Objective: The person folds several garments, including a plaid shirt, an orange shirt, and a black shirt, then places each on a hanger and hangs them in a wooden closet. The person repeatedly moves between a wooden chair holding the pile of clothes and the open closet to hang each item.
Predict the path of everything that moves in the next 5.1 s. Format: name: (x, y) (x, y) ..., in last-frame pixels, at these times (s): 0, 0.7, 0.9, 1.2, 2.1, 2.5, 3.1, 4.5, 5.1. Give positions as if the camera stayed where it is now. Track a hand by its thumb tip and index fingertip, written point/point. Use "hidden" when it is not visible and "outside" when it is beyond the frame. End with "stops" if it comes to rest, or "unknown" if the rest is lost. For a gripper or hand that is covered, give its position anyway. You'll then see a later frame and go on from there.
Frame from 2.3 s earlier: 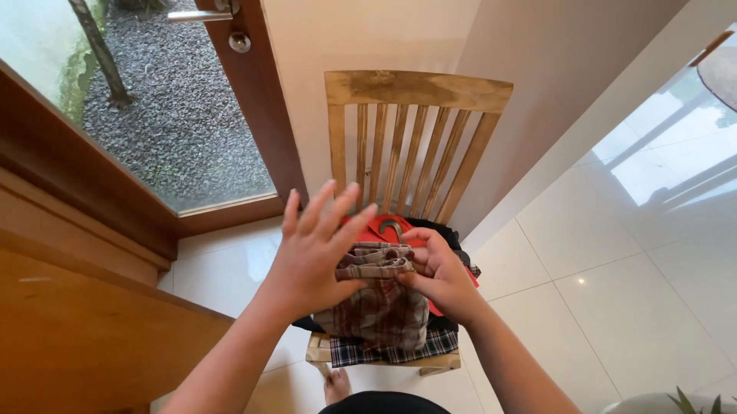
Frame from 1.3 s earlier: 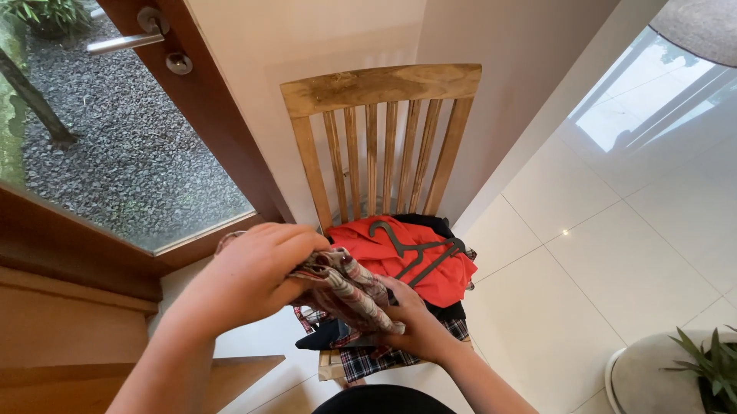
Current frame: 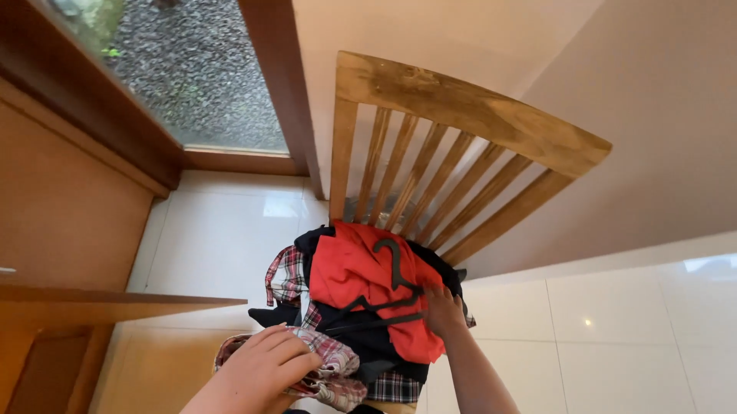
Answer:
red and white plaid garment: (325, 361) (333, 362) (349, 371) (338, 380) outside outside outside outside outside
black plastic hanger: (389, 299) (378, 302) (383, 296) (332, 400) hidden hidden hidden hidden hidden
left hand: (292, 384)/(315, 366) (322, 400)/(345, 376) (339, 388)/(354, 367) (308, 383)/(317, 373) outside outside outside outside outside
right hand: (419, 310)/(425, 284) (418, 297)/(419, 297) (430, 298)/(425, 291) (403, 351)/(393, 344) outside outside outside outside outside

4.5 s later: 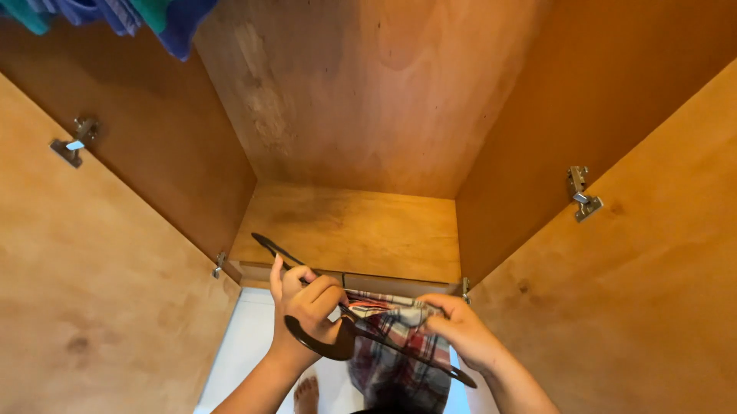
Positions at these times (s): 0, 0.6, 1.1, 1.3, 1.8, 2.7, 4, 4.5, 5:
red and white plaid garment: (397, 343) (374, 312) (350, 297) (348, 309) (343, 313) (353, 293) (372, 285) (361, 266) (358, 266)
black plastic hanger: (351, 324) (321, 279) (319, 311) (333, 294) (331, 285) (344, 274) (353, 220) (360, 218) (363, 201)
left hand: (338, 308)/(338, 306) (315, 284)/(315, 278) (322, 285)/(323, 280) (321, 278)/(321, 278) (319, 284)/(313, 278) (333, 283)/(323, 266) (327, 235)/(333, 225) (320, 223)/(331, 223) (327, 218)/(300, 196)
right hand: (424, 328)/(407, 313) (400, 291)/(394, 286) (377, 281)/(373, 269) (370, 302)/(362, 283) (372, 288)/(371, 276) (420, 221)/(421, 228) (414, 268)/(402, 275) (405, 255)/(420, 231) (418, 231)/(416, 245)

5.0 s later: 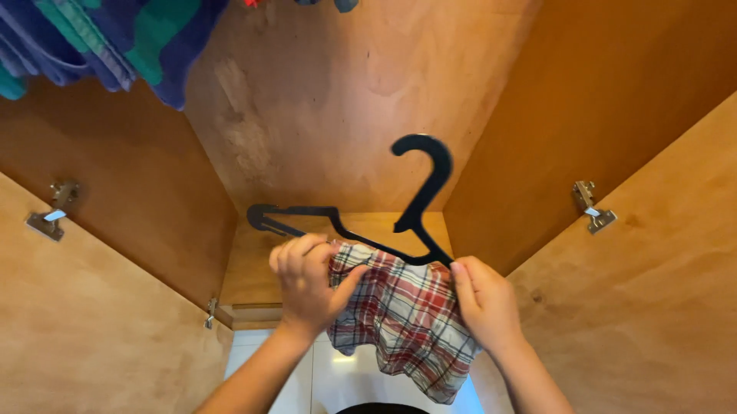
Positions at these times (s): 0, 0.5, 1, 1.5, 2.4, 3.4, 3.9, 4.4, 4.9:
red and white plaid garment: (403, 313) (394, 303) (399, 298) (406, 271) (427, 295) (393, 300) (379, 278) (393, 275) (393, 272)
black plastic hanger: (391, 241) (404, 234) (427, 226) (464, 207) (475, 211) (398, 242) (404, 219) (382, 214) (370, 205)
left hand: (364, 267)/(333, 247) (336, 252)/(343, 249) (360, 258)/(362, 248) (338, 309)/(345, 294) (377, 275)/(381, 225) (368, 261)/(382, 254) (372, 223)/(385, 218) (353, 225)/(364, 219) (341, 203)/(353, 214)
right hand: (457, 267)/(453, 280) (477, 268)/(471, 280) (511, 253)/(497, 264) (548, 237)/(532, 247) (547, 235)/(536, 240) (445, 296)/(455, 280) (407, 271)/(419, 260) (419, 274)/(414, 255) (425, 295)/(421, 274)

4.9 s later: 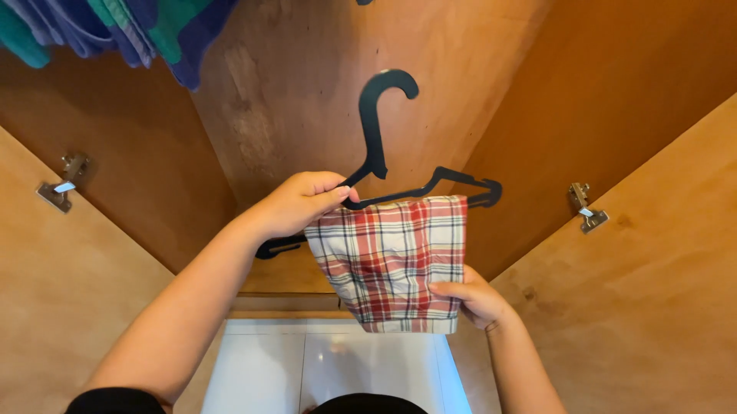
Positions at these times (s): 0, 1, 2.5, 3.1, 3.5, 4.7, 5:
red and white plaid garment: (394, 260) (432, 223) (344, 210) (348, 212) (385, 248) (409, 278) (399, 222)
black plastic hanger: (375, 193) (406, 191) (370, 175) (404, 178) (401, 189) (422, 206) (468, 158)
left hand: (347, 190)/(358, 201) (370, 209)/(380, 211) (374, 214)/(359, 168) (298, 189)/(224, 146) (345, 240)/(334, 211) (331, 270)/(338, 248) (301, 202)/(275, 158)
right hand: (423, 285)/(420, 265) (370, 270)/(373, 238) (426, 221)/(417, 210) (481, 226)/(471, 212) (478, 228)/(469, 217) (515, 247)/(505, 244) (534, 248)/(518, 218)

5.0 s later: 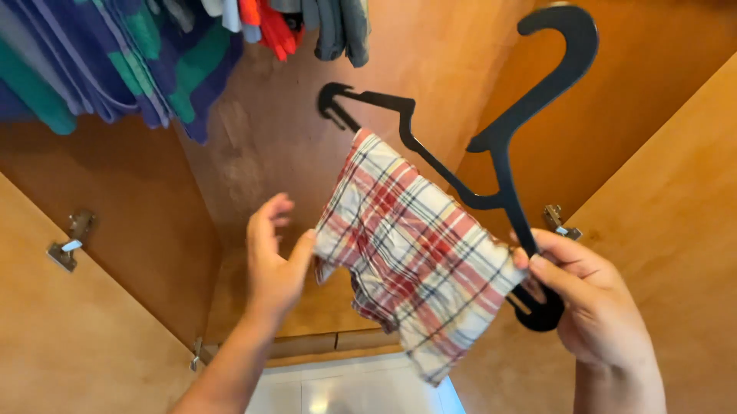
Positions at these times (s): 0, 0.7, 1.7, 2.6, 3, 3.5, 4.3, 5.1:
red and white plaid garment: (410, 251) (406, 187) outside outside outside outside outside hidden
black plastic hanger: (465, 190) (456, 115) outside outside outside outside hidden hidden
left hand: (316, 240)/(290, 202) (422, 230)/(398, 160) outside outside outside outside (357, 156)/(361, 144) outside
right hand: (533, 262)/(514, 238) (484, 235)/(482, 161) outside outside outside outside (386, 156)/(385, 146) outside

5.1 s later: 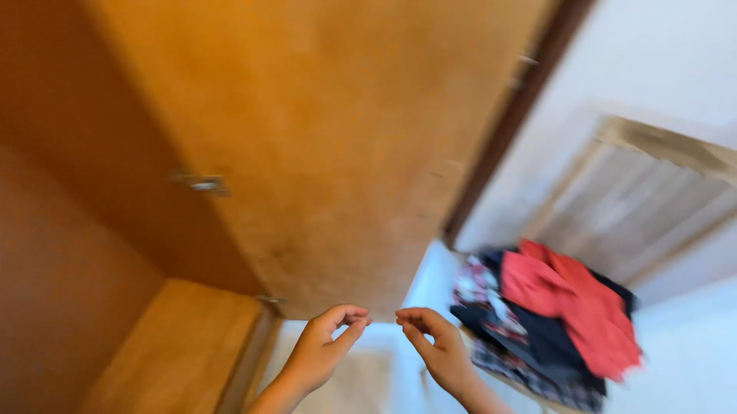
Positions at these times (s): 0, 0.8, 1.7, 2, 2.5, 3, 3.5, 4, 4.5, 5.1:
orange shirt: (570, 305) (570, 305) (570, 305) (572, 298) (579, 295) (598, 276) (605, 264) (631, 288) (609, 298) (618, 302)
left hand: (361, 323)/(369, 316) (598, 339)/(594, 343) (535, 319)/(537, 315) (568, 316)/(572, 318) (566, 293)/(570, 298) (594, 298)/(579, 287) (603, 282)/(591, 265) (626, 268)/(619, 260) (618, 280)/(608, 274) (616, 279)/(610, 286)
right hand: (406, 326)/(397, 317) (591, 347)/(588, 334) (577, 337)/(574, 331) (579, 331)/(595, 312) (587, 313)/(595, 322) (614, 295)/(611, 298) (622, 271)/(630, 270) (641, 275)/(640, 253) (638, 283)/(630, 283) (622, 280)/(618, 280)

